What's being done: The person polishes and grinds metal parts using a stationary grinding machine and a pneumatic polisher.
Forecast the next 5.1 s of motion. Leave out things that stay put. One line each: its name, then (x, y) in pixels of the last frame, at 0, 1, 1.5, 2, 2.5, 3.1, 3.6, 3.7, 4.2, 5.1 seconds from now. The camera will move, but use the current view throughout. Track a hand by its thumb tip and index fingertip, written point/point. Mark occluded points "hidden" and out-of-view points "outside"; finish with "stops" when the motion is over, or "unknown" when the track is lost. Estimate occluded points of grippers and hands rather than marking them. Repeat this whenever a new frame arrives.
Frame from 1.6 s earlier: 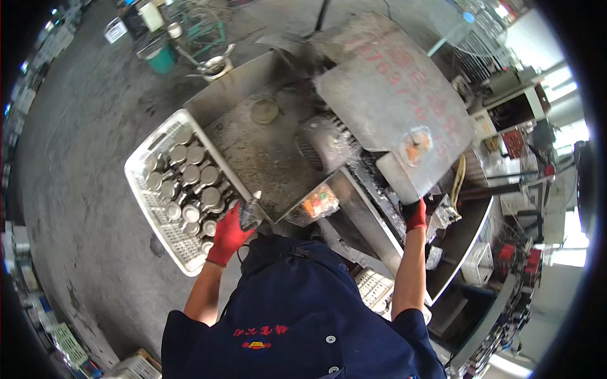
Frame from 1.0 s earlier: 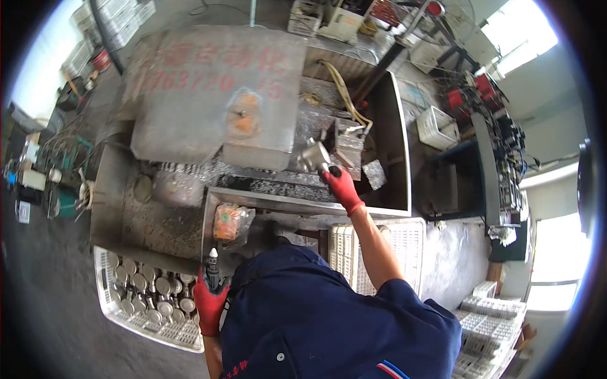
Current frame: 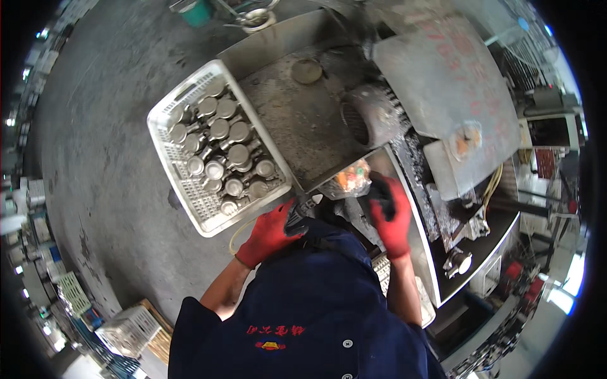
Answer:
pneumatic polisher with white conical tip: (300, 214) (232, 235) (242, 227) (300, 213) (355, 202) (355, 206) (348, 200) (345, 200) (347, 191) (385, 204)
round metal housing with side ports: hidden hidden (235, 160) (439, 206) (461, 218) (461, 182) (455, 178) (456, 177) (459, 180) (462, 180)
left hand: (305, 233)/(292, 199) (247, 246)/(231, 224) (256, 240)/(249, 214) (302, 233)/(304, 208) (352, 223)/(355, 196) (353, 225)/(357, 198) (347, 217)/(351, 190) (343, 214)/(347, 187) (342, 202)/(350, 175) (375, 224)/(383, 196)
right hand: (374, 205)/(378, 180) (255, 159)/(253, 146) (240, 168)/(247, 158) (417, 230)/(419, 212) (448, 225)/(438, 216) (447, 185)/(439, 182) (439, 184)/(435, 182) (439, 185)/(435, 184) (440, 188)/(440, 184) (458, 262)/(474, 267)

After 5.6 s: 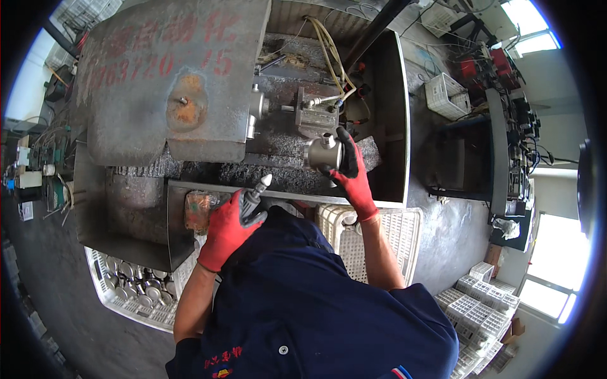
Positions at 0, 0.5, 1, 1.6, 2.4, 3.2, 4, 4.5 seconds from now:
pneumatic polisher with white conical tip: (251, 200) (262, 194) (259, 194) (257, 210) (247, 247) (253, 253) (214, 271) (205, 276)
round metal housing with side ports: (325, 153) (304, 154) (301, 154) (273, 187) (364, 258) (372, 241) hidden hidden
round metal housing with side ports: hidden hidden hidden hidden hidden hidden (140, 304) (155, 282)
left hand: (264, 218)/(247, 192) (274, 208)/(256, 180) (267, 211)/(252, 181) (260, 230)/(254, 195) (251, 265)/(250, 238) (258, 271)/(252, 241) (194, 284)/(168, 270) (167, 288)/(146, 281)
right hand: (326, 168)/(346, 132) (312, 177)/(315, 158) (310, 172)/(312, 162) (282, 190)/(273, 151) (371, 254)/(372, 254) (377, 234)/(378, 247) (217, 259)/(213, 257) (213, 263)/(212, 255)

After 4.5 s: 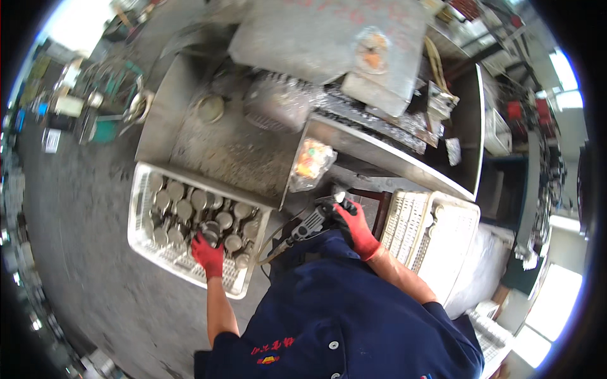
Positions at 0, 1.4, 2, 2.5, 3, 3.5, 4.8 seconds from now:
pneumatic polisher with white conical tip: (313, 222) (367, 151) (317, 179) (323, 178) (306, 175) (305, 189) (324, 181)
round metal housing with side ports: (400, 83) (400, 83) (393, 88) (403, 110) (458, 151) stops
round metal housing with side ports: (211, 232) (378, 54) (378, 54) (378, 54) (378, 54) (384, 52) (408, 85)
left hand: (221, 243)/(198, 229) (376, 174)/(363, 138) (327, 200)/(306, 180) (330, 197)/(313, 174) (315, 196)/(301, 177) (315, 206)/(301, 192) (332, 199)/(320, 179)
right hand: (332, 207)/(327, 201) (398, 118)/(389, 114) (377, 96)/(373, 100) (403, 128)/(399, 130) (452, 166)/(461, 169) (354, 86)/(379, 54) (398, 101)/(391, 102)

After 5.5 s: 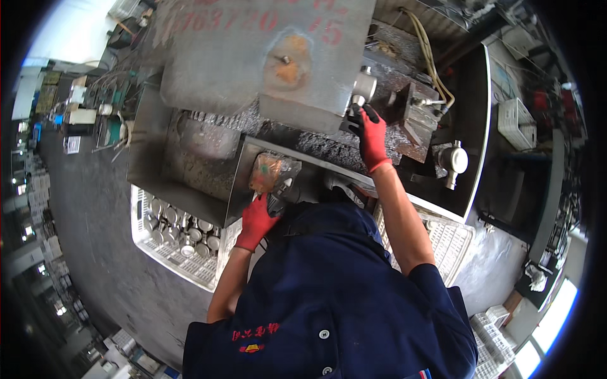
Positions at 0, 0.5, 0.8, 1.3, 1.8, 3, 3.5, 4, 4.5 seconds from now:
pneumatic polisher with white conical tip: (275, 202) (278, 189) (271, 196) (267, 195) (292, 186) (359, 161) (367, 161) (360, 172) (312, 195)
round metal housing with side ports: (453, 160) (453, 160) (453, 160) (453, 160) (451, 155) (405, 138) (408, 135) (405, 142) (431, 230)
left hand: (280, 214)/(266, 191) (281, 201)/(269, 175) (278, 209)/(263, 183) (277, 213)/(264, 188) (298, 207)/(288, 183) (361, 183)/(352, 149) (366, 181)/(360, 147) (355, 192)/(356, 154) (313, 217)/(316, 188)
right hand: (361, 107)/(357, 105) (361, 105)/(356, 104) (350, 106)/(346, 103) (435, 167)/(442, 158) (436, 159)/(463, 147) (417, 146)/(417, 131) (418, 145)/(421, 128) (417, 146)/(411, 109) (428, 240)/(437, 226)

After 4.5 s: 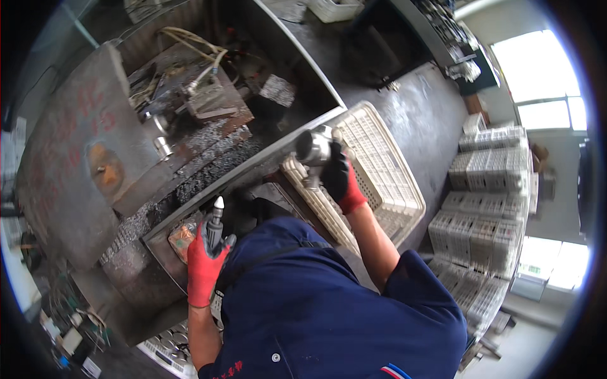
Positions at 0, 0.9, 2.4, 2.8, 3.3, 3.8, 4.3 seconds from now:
pneumatic polisher with white conical tip: (214, 227) (256, 243) (241, 251) (227, 277) (226, 267) (212, 257) (213, 220)
round metal housing with side ports: (316, 148) (323, 178) hidden hidden hidden hidden (323, 175)
round metal housing with side ports: hidden hidden hidden hidden (209, 344) (167, 335) (99, 183)
left hand: (232, 240)/(212, 220) (271, 255)/(252, 236) (263, 261)/(225, 244) (212, 304)/(190, 305) (217, 334)/(207, 336) (163, 346)/(152, 342) (111, 218)/(113, 202)
right hand: (322, 157)/(320, 139) (318, 175)/(332, 176) (294, 189)/(287, 181) (218, 257)/(216, 257) (223, 246)/(218, 242) (209, 228)/(207, 229) (213, 193)/(207, 194)

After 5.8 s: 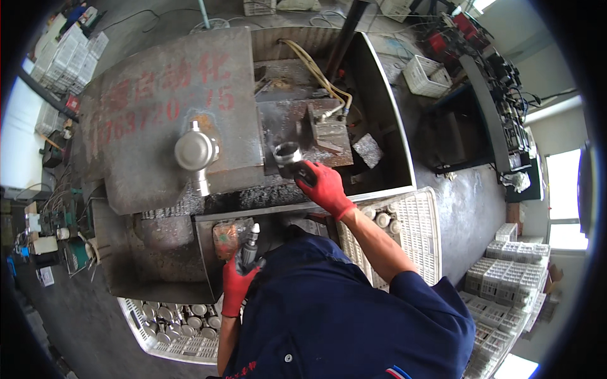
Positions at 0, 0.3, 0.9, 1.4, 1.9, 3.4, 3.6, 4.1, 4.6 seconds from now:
pneumatic polisher with white conical tip: (249, 250) (250, 250) (258, 247) (252, 252) (234, 272) (245, 265) (248, 258) (246, 246) (243, 255)
round metal housing with side ports: (288, 157) (361, 172) (371, 148) (376, 148) stops
round metal housing with side ports: (195, 151) (195, 151) (195, 151) (195, 151) (201, 144) (265, 131) (270, 127) (275, 127) (266, 129)
left hand: (260, 265)/(247, 250) (258, 266)/(245, 249) (271, 260)/(257, 247) (270, 266)/(245, 244) (250, 282)/(233, 273) (257, 270)/(240, 262) (258, 268)/(241, 260) (254, 259)/(228, 237) (253, 265)/(228, 250)
right hand: (299, 181)/(301, 167) (369, 185)/(380, 163) (389, 154)/(382, 158) (225, 207)/(210, 170) (228, 170)/(228, 138) (266, 151)/(268, 155) (272, 147)/(269, 152) (275, 148)/(273, 146) (270, 151)/(269, 148)

